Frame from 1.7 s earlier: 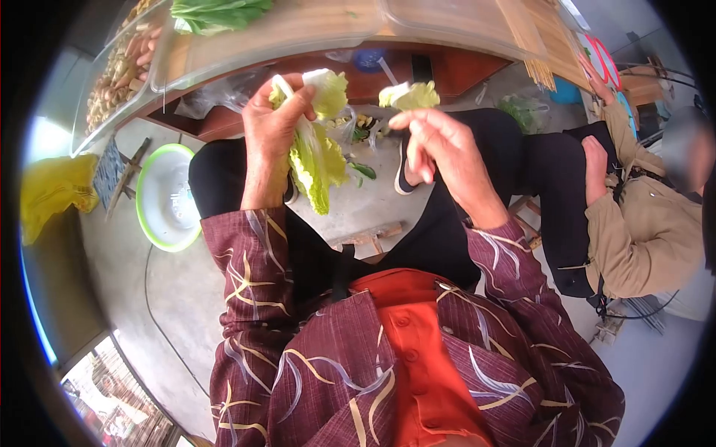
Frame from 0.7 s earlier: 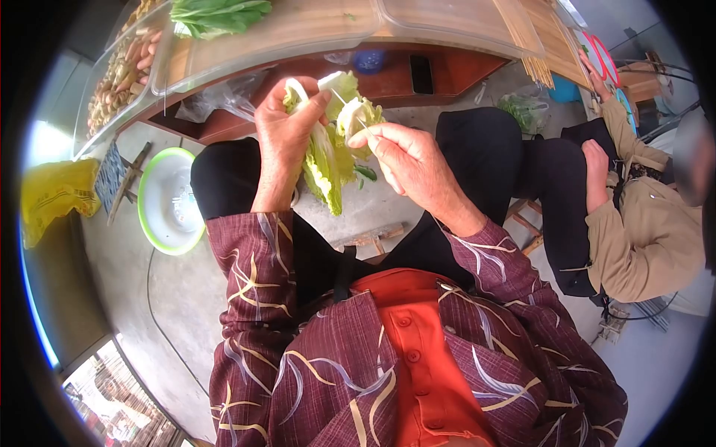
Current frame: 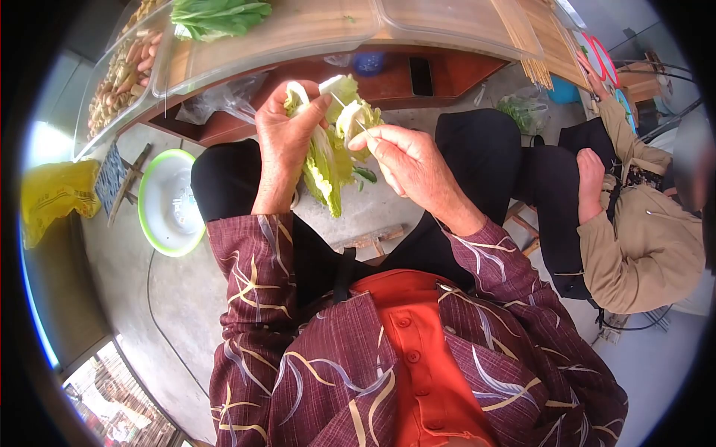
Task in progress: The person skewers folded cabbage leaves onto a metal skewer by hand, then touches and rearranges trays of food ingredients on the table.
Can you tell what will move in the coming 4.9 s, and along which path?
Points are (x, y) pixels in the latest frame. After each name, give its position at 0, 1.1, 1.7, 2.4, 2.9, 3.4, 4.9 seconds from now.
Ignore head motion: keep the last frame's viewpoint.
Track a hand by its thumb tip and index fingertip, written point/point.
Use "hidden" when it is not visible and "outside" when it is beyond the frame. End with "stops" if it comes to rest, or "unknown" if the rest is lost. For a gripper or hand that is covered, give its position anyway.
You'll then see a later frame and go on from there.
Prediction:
metal skewer with cabbage pieces: (357, 120) (387, 115) (368, 125) (369, 123) (389, 101) (357, 109) (371, 76)
bunch of pale green cabbage leaves: (320, 149) (327, 158) (331, 156) (332, 156) (333, 166) (330, 162) (342, 144)
left hand: (328, 98)/(321, 93) (328, 98)/(335, 99) (335, 101)/(330, 98) (340, 106)/(338, 100) (327, 96)/(327, 85) (302, 87)/(313, 85) (349, 122)/(342, 112)
right hand: (373, 142)/(357, 152) (404, 137)/(386, 148) (382, 149)/(366, 162) (384, 147)/(366, 161) (405, 127)/(384, 136) (352, 149)/(352, 145) (370, 113)/(367, 114)

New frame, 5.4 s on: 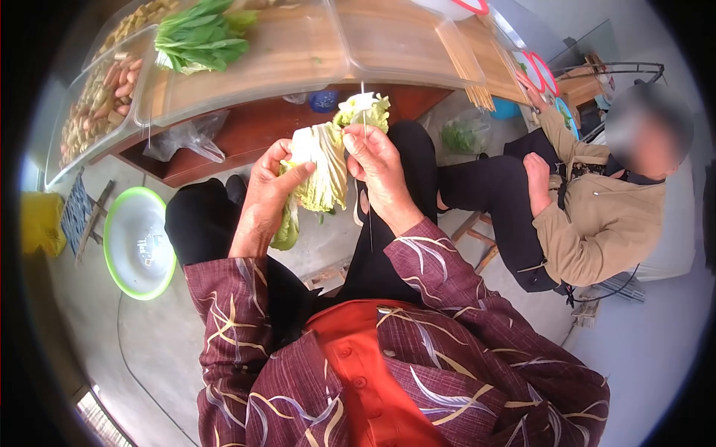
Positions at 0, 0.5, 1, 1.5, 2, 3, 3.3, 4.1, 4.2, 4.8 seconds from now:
metal skewer with cabbage pieces: (364, 113) (348, 122) (411, 109) (362, 126) (355, 129) (337, 160) (336, 160) (337, 160) (337, 160) (389, 120)
bunch of pale green cabbage leaves: (314, 173) (333, 178) (262, 152) (333, 162) (312, 150) (294, 146) (294, 145) (296, 146) (297, 146) (310, 167)
left hand: (312, 163)/(306, 152) (335, 160)/(335, 153) (248, 124)/(249, 115) (354, 161)/(342, 152) (327, 143)/(317, 137) (305, 140)/(299, 133) (304, 140)/(300, 133) (304, 143)/(302, 138) (304, 145)/(303, 139) (328, 160)/(318, 148)
right hand: (350, 137)/(349, 134) (353, 154)/(346, 143) (401, 129)/(395, 125) (362, 148)/(355, 149) (366, 154)/(344, 150) (353, 181)/(334, 186) (350, 179)/(331, 183) (352, 178)/(332, 184) (352, 178)/(334, 184) (380, 148)/(366, 146)

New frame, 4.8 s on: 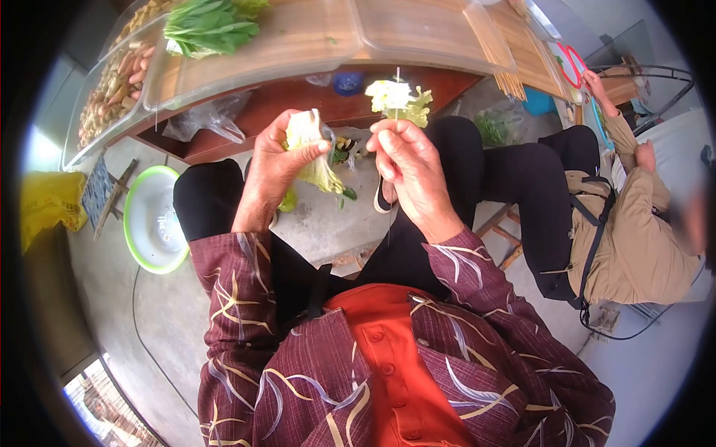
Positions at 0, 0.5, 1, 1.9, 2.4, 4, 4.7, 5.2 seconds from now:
metal skewer with cabbage pieces: (398, 102) (362, 107) (377, 106) (423, 92) (342, 150) hidden (329, 137) (357, 116)
bunch of pale green cabbage leaves: (310, 151) (333, 158) (324, 153) (284, 138) (290, 128) (293, 129) (286, 146) (316, 170)
left hand: (329, 144)/(320, 131) (354, 149)/(353, 137) (318, 126)/(322, 118) (263, 111)/(266, 106) (286, 114)/(280, 107) (307, 124)/(300, 114) (298, 123)/(299, 106) (299, 139)/(303, 98)
right hand: (386, 132)/(372, 130) (362, 139)/(358, 136) (374, 136)/(369, 132) (425, 106)/(413, 101) (369, 162)/(350, 167) unknown

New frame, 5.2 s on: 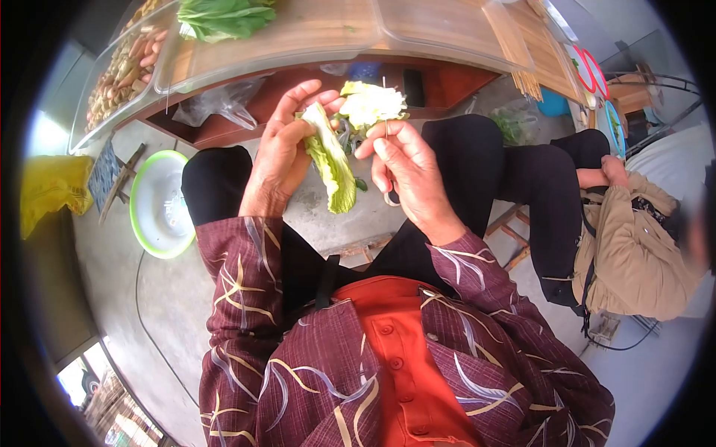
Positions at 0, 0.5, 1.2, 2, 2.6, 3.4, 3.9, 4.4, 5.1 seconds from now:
metal skewer with cabbage pieces: (375, 106) (391, 104) (378, 108) (408, 104) (485, 97) (384, 105) (351, 141) (353, 135) (356, 136)
bunch of pale green cabbage leaves: (330, 159) (361, 148) (378, 165) (366, 158) (242, 110) (342, 148) (310, 113) (312, 121) (314, 130)
left hand: (314, 127)/(319, 85) (342, 121)/(337, 91) (360, 131)/(354, 134) (353, 127)/(350, 121) (218, 103)/(216, 96) (360, 125)/(355, 120) (313, 105)/(307, 99) (328, 115)/(325, 109) (330, 124)/(330, 115)
right hand: (380, 141)/(373, 139) (374, 140)/(379, 131) (375, 138)/(375, 128) (395, 126)/(396, 119) (474, 109)/(476, 102) (401, 125)/(383, 129) (368, 159)/(354, 167) (368, 154)/(353, 161) (372, 154)/(357, 163)

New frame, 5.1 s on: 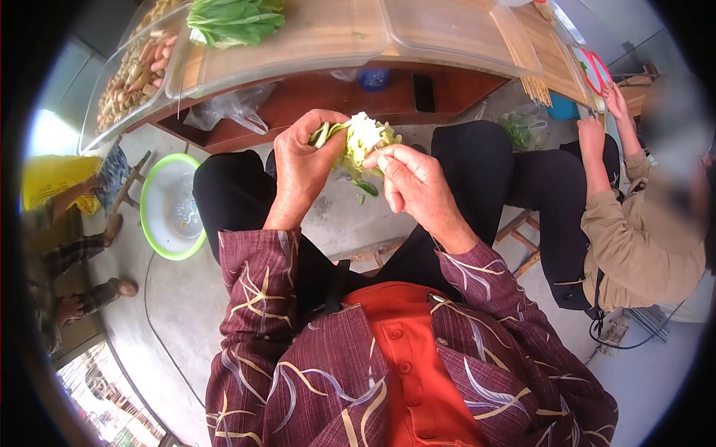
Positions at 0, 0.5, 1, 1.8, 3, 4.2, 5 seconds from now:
metal skewer with cabbage pieces: (368, 143) (376, 160) (359, 171) (366, 159) (382, 171) (370, 167) (373, 163)
bunch of pale green cabbage leaves: (327, 136) (328, 158) (315, 191) (324, 162) (330, 164) (347, 129) (350, 127)
left hand: (343, 131)/(342, 122) (355, 151)/(350, 127) (361, 171)/(364, 145) (360, 152)/(361, 133) (342, 134)/(354, 131) (339, 122)/(338, 116) (340, 121)/(344, 116)
right hand: (385, 161)/(369, 170) (402, 187)/(389, 189) (405, 183)/(393, 187) (407, 176)/(397, 181) (407, 183)/(400, 190) (396, 182)/(382, 186) unknown

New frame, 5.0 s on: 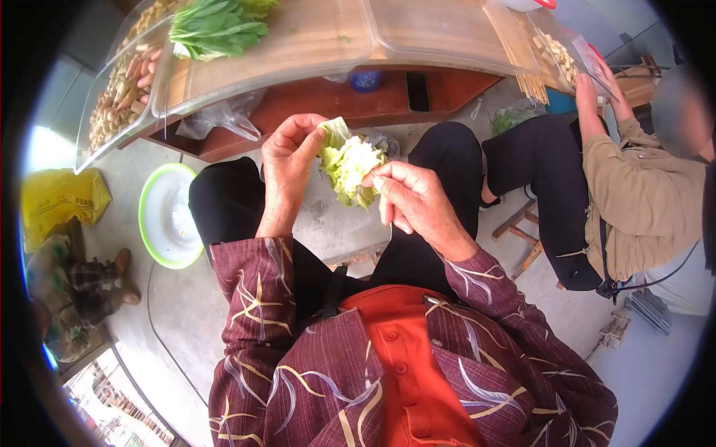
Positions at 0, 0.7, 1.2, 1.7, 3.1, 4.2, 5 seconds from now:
metal skewer with cabbage pieces: (357, 171) (360, 167) (371, 138) (363, 135) (336, 174) (338, 183) (337, 182)
bunch of pale green cabbage leaves: (333, 135) (340, 154) hidden hidden hidden hidden hidden
left hand: (323, 130)/(326, 124) (336, 144)/(344, 136) (348, 145)/(343, 135) (348, 139)/(331, 131) (342, 186)/(347, 154) (342, 181)/(347, 156) (347, 186)/(349, 157)

